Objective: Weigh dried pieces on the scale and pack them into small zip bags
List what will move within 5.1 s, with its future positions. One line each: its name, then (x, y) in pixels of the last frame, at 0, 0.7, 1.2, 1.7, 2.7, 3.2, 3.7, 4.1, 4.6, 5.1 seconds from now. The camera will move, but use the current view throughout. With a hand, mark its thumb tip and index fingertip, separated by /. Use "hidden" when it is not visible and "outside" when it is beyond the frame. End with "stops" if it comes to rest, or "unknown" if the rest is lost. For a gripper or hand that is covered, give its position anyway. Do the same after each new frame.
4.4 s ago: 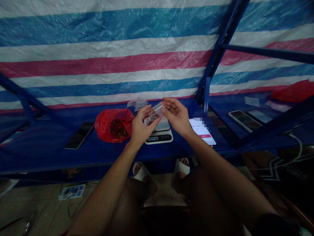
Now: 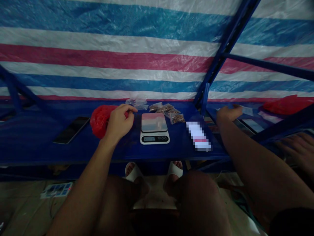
red plastic bag of dried pieces: (102, 120) (110, 120) (110, 120) (111, 121) (109, 123) (113, 117) (111, 125) (116, 123) (116, 124) (119, 124)
left hand: (130, 112)/(136, 112) (119, 128)/(123, 129) (120, 128)/(123, 129) (121, 128)/(124, 130) (106, 119)/(101, 118) (106, 111)/(106, 103) (107, 125)/(110, 117) (111, 121)/(112, 108) (105, 105)/(107, 100) (111, 108)/(117, 106)
right hand: (225, 108)/(228, 101) (166, 135)/(171, 136) (165, 138)/(169, 139) (165, 129)/(171, 133) (122, 130)/(114, 131) (127, 123)/(130, 122) (118, 129)/(115, 126) (123, 124)/(119, 124) (121, 119)/(118, 120) (122, 121)/(120, 122)

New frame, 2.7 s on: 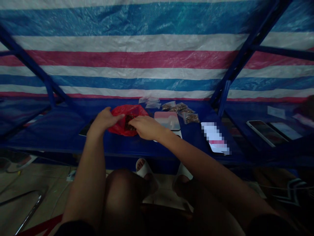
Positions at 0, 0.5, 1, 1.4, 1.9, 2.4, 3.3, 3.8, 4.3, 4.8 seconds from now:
red plastic bag of dried pieces: (127, 119) (130, 114) (128, 121) (132, 120) (132, 121) (136, 121) (136, 111) stops
left hand: (122, 116)/(117, 114) (123, 108)/(123, 101) (123, 121)/(126, 114) (127, 118)/(128, 106) (123, 103)/(125, 98) (128, 106)/(134, 104) (148, 126)/(150, 123) (143, 122)/(146, 122) stops
right hand: (137, 127)/(130, 127) (142, 120)/(144, 120) (133, 126)/(130, 123) (138, 121)/(134, 121) (136, 116)/(133, 117) (138, 118)/(135, 119) (162, 111)/(157, 109) (177, 119)/(172, 117) (175, 119)/(171, 118) (171, 120)/(172, 114)

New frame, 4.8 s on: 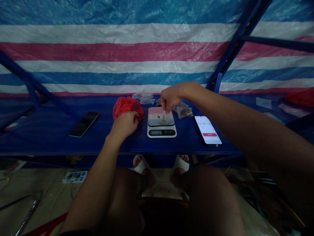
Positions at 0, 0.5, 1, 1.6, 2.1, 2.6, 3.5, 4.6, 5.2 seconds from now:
red plastic bag of dried pieces: (127, 108) (128, 108) (128, 108) (128, 108) (128, 108) (121, 110) (128, 109) (121, 107) (121, 110)
left hand: (136, 119)/(140, 119) (136, 119)/(140, 118) (152, 114)/(153, 113) (158, 109)/(160, 110) (143, 109)/(146, 109) (126, 116)/(130, 112) (136, 119)/(141, 119) (131, 111)/(131, 116) (125, 122)/(130, 116)
right hand: (165, 115)/(166, 110) (165, 112)/(164, 109) (165, 112)/(162, 108) (167, 106)/(165, 106) (160, 105)/(157, 108) (143, 116)/(141, 116) (163, 107)/(156, 108) (145, 107)/(140, 108) (135, 116)/(132, 119)

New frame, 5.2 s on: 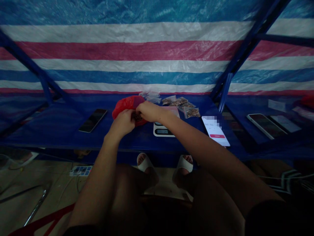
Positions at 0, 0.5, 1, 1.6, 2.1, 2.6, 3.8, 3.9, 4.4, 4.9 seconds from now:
right hand: (142, 114)/(139, 117) (137, 122)/(136, 119) (140, 114)/(137, 115) (142, 112)/(137, 114) (142, 110)/(139, 112) (145, 107)/(140, 108) (176, 112)/(172, 115) (176, 113)/(171, 114) stops

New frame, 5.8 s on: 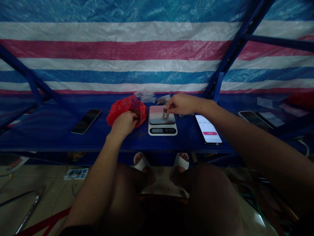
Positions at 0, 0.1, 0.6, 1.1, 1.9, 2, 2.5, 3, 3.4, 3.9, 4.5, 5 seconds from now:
left hand: (136, 120)/(138, 121) (135, 120)/(138, 121) (133, 117)/(137, 116) (138, 112)/(141, 112) (170, 102)/(171, 99) (172, 104)/(173, 102) (171, 108)/(173, 105) (169, 107)/(169, 104) (170, 104)/(171, 102) (171, 106)/(174, 103) (152, 100)/(154, 98) (133, 110)/(130, 116)
right hand: (168, 113)/(170, 116) (168, 113)/(170, 116) (168, 94)/(171, 100) (165, 105)/(167, 112) (171, 102)/(173, 109) (171, 103)/(173, 110) (171, 106)/(170, 107) (170, 109)/(170, 109) (171, 110)/(168, 110) (171, 110)/(169, 112) (172, 109)/(170, 111) (161, 120)/(161, 122)

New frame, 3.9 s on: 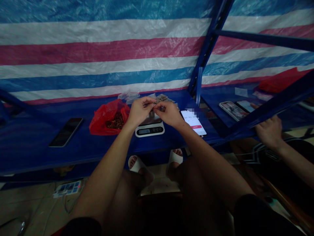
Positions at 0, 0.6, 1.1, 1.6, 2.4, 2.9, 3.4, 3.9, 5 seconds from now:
left hand: (154, 106)/(156, 103) (134, 103)/(136, 100) (116, 115)/(113, 121) unknown
right hand: (154, 109)/(153, 112) (155, 109)/(154, 111) (147, 121)/(147, 123) (153, 106)/(151, 108) (153, 104)/(152, 109) (156, 105)/(156, 110) (158, 104)/(158, 110) (159, 104)/(158, 109) (150, 106)/(149, 100)

